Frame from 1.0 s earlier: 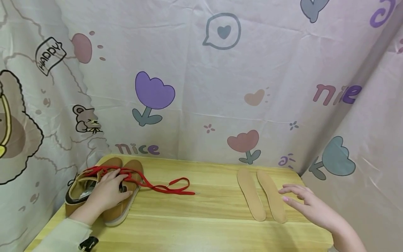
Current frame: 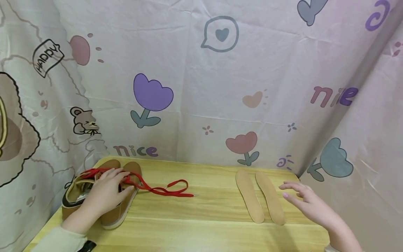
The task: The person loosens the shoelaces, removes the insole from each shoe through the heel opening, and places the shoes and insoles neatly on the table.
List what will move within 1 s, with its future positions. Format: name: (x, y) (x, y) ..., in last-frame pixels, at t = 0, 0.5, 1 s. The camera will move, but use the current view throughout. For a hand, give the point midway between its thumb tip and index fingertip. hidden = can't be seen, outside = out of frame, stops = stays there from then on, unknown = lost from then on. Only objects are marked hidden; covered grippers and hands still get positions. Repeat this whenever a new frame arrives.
left hand: (126, 183) (144, 181) (161, 179)
right hand: (279, 193) (263, 191) (246, 189)

